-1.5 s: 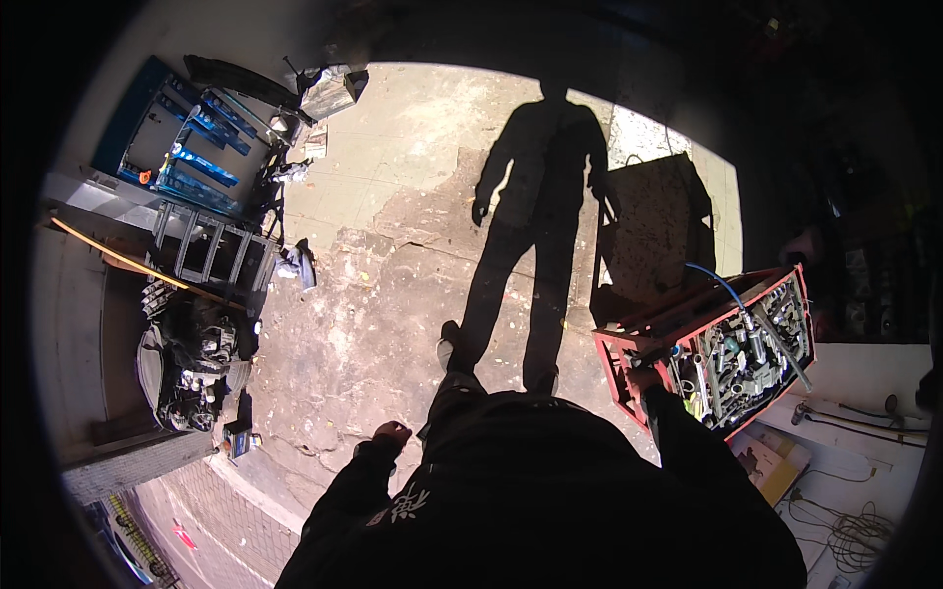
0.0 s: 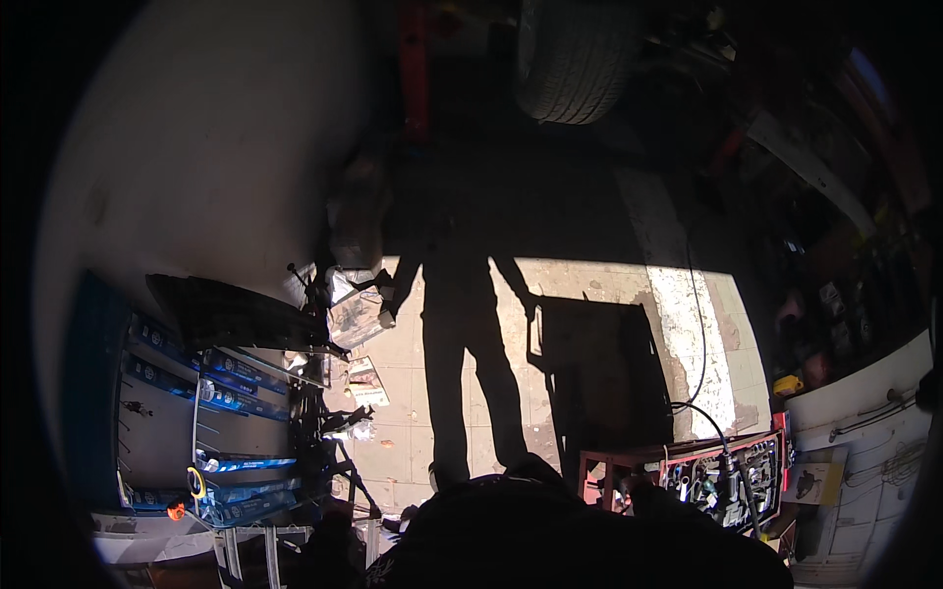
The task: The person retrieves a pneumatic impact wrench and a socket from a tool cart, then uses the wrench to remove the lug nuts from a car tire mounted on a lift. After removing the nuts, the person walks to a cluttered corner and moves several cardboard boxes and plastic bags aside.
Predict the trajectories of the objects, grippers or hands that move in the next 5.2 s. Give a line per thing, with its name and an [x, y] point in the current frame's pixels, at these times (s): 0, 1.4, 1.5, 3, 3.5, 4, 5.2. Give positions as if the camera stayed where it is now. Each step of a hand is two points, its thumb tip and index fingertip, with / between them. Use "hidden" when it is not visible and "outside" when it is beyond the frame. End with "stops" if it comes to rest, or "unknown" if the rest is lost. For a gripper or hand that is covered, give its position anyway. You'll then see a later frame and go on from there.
red metal tool cart: [693, 483] [627, 510] stops
flattened blue-patterned cardboard box: hidden [362, 161] [362, 161] [362, 161] [363, 160] [366, 153] [333, 122]
bundle of clear and blue plastic wrap: hidden hidden hidden [365, 164] [365, 164] [374, 153] [339, 138]
left hand: [357, 515]/[350, 509] [395, 243]/[390, 248] [392, 246]/[387, 251] [272, 92]/[270, 70] unknown
right hand: [624, 479]/[625, 477] [513, 323]/[519, 329] [513, 320]/[520, 326] [378, 156]/[388, 158] [368, 161]/[375, 163] [381, 150]/[384, 151] [358, 128]/[358, 132]

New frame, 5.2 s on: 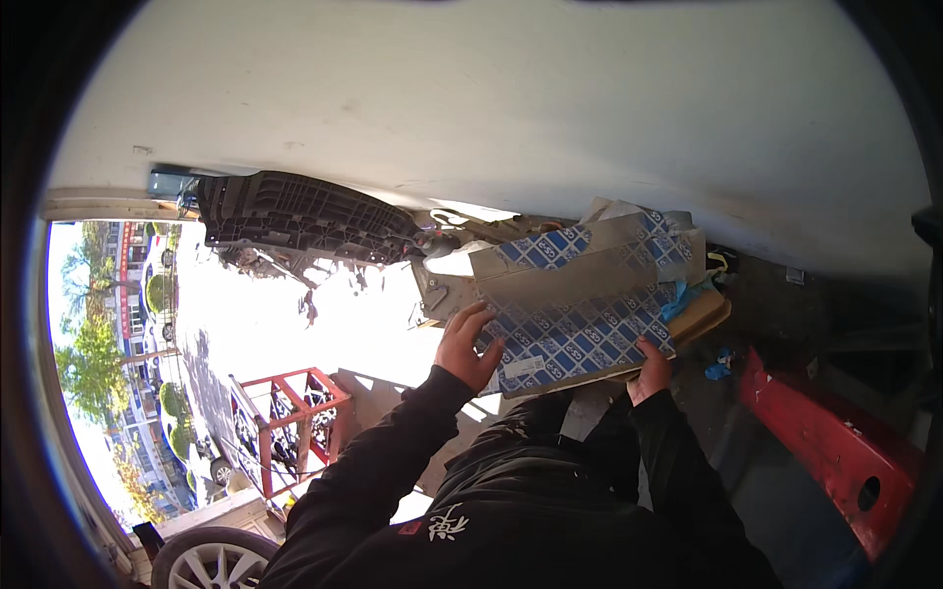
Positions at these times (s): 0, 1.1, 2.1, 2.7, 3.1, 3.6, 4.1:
flattened blue-patterned cardboard box: [581, 302] [545, 351] [579, 333] [538, 276] [503, 300] hidden hidden
bundle of clear and blue plastic wrap: [682, 265] [548, 276] [306, 239] [220, 272] [315, 221] [629, 264] [824, 376]
left hand: [494, 346]/[485, 317] [529, 316]/[534, 261] [247, 236]/[216, 218] [155, 294]/[141, 297] [258, 250]/[253, 240] [608, 328]/[620, 315] [810, 208]/[787, 179]
right hand: [639, 340]/[641, 334] [576, 332]/[579, 329] [637, 331]/[631, 332] [608, 266]/[605, 270] [499, 329]/[519, 316] [635, 334]/[645, 295] [853, 384]/[852, 387]

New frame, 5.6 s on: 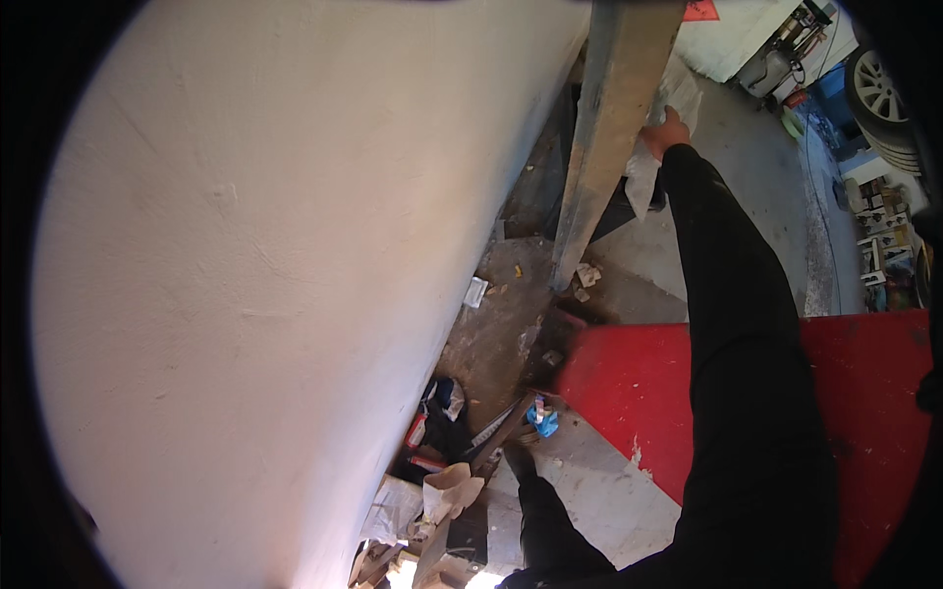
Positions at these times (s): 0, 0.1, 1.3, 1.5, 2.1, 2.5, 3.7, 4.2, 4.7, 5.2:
bundle of clear and blue plastic wrap: [657, 140] [646, 172] hidden hidden hidden hidden hidden hidden hidden hidden
blue plastic scrap with small debris: [542, 418] [542, 418] [537, 427] [534, 432] [553, 473] [523, 447] [646, 211] hidden hidden hidden
right hand: [639, 125]/[668, 111] [631, 153]/[656, 136] [529, 416]/[541, 405] [534, 420]/[543, 410] [562, 482]/[566, 476] [533, 445]/[544, 430] [643, 214]/[673, 227] [594, 275]/[605, 276] [498, 522]/[498, 510] [466, 577]/[458, 568]

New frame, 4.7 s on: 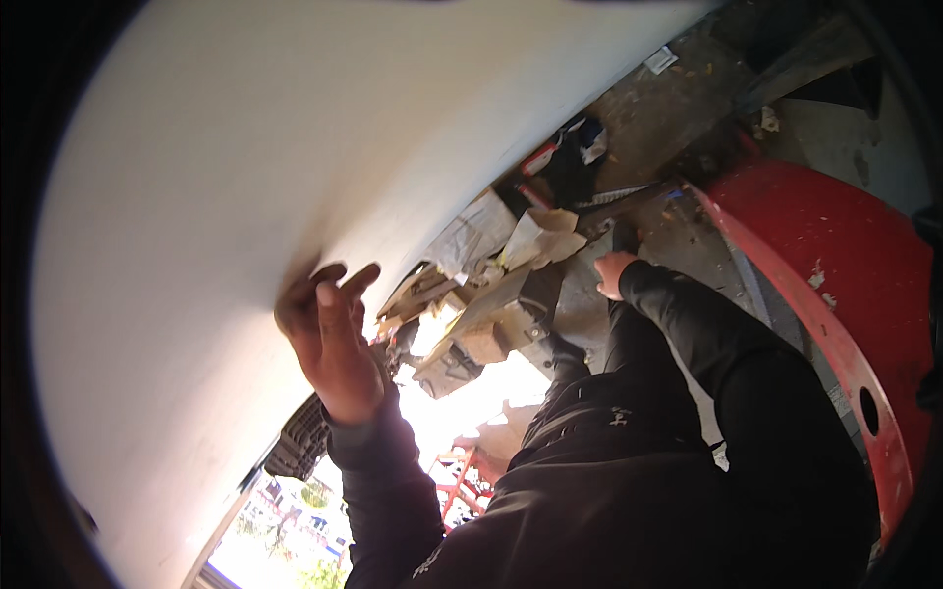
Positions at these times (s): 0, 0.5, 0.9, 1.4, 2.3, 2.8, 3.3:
small brown cardboard box: [483, 343] [483, 343] [500, 328] [439, 326] [422, 311] stops
dusty olive metal case: [508, 309] [508, 309] [508, 309] [508, 309] [530, 302] [509, 315] [496, 321]
left hand: [313, 296]/[315, 277] [374, 424]/[365, 408] [492, 454]/[485, 451] [514, 452]/[511, 450] [516, 451]/[513, 448] [440, 445]/[433, 439] [215, 443]/[175, 458]
right hand: [601, 285]/[605, 273] [521, 341]/[518, 327] [496, 351]/[475, 336] [429, 356]/[427, 338] [553, 290]/[566, 265] [529, 303]/[538, 312] [520, 312]/[530, 314]

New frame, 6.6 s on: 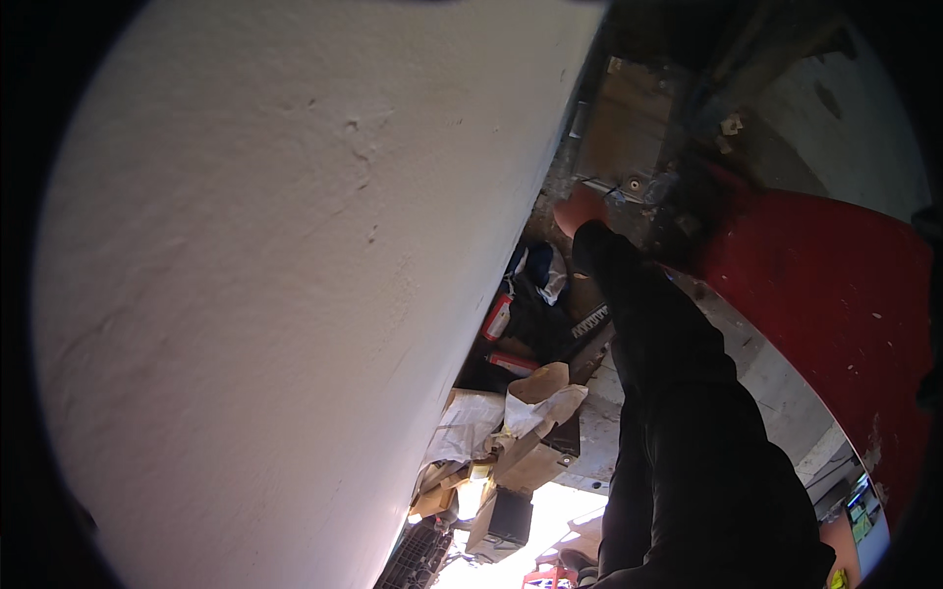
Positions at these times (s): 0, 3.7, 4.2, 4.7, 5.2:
dusty olive metal case: [536, 456] [533, 487] [565, 468] [592, 429] [612, 147]
right hand: [561, 209]/[571, 201] [553, 484]/[560, 478] [571, 472]/[578, 461] [672, 383]/[672, 370] [612, 77]/[615, 74]

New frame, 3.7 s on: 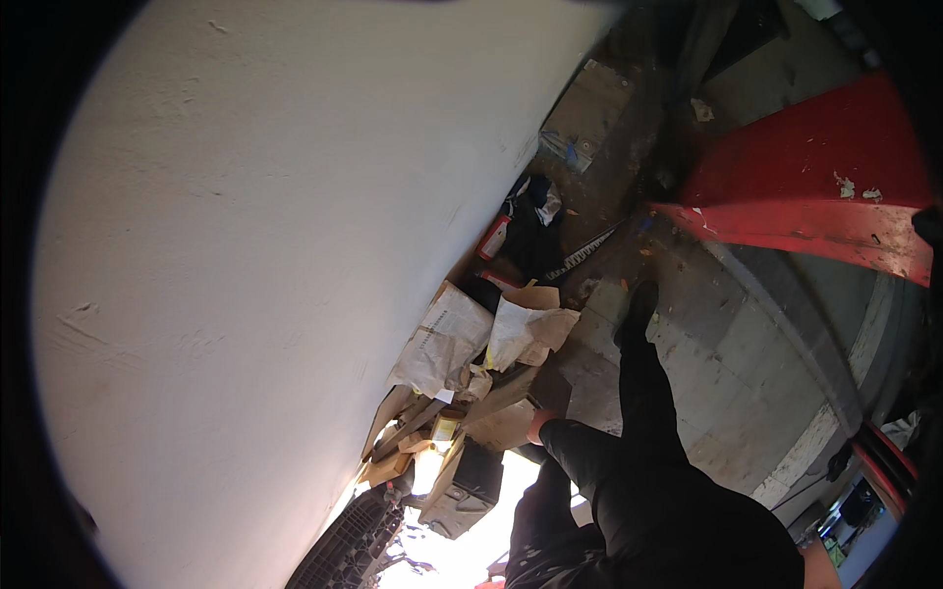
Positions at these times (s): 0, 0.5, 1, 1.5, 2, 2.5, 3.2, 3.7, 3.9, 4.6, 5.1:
dusty olive metal case: [516, 409] [557, 370] [607, 213] [609, 84] [614, 77] [608, 86] [602, 92] [593, 102] stops
right hand: [532, 428]/[539, 426] [557, 399]/[564, 392] [668, 196]/[666, 192] [613, 45]/[615, 47] [620, 45]/[621, 22] [613, 38]/[635, 25] [602, 55]/[618, 35] [535, 364]/[534, 340] [516, 459]/[521, 445] [470, 500]/[483, 490] [480, 468]/[494, 472]

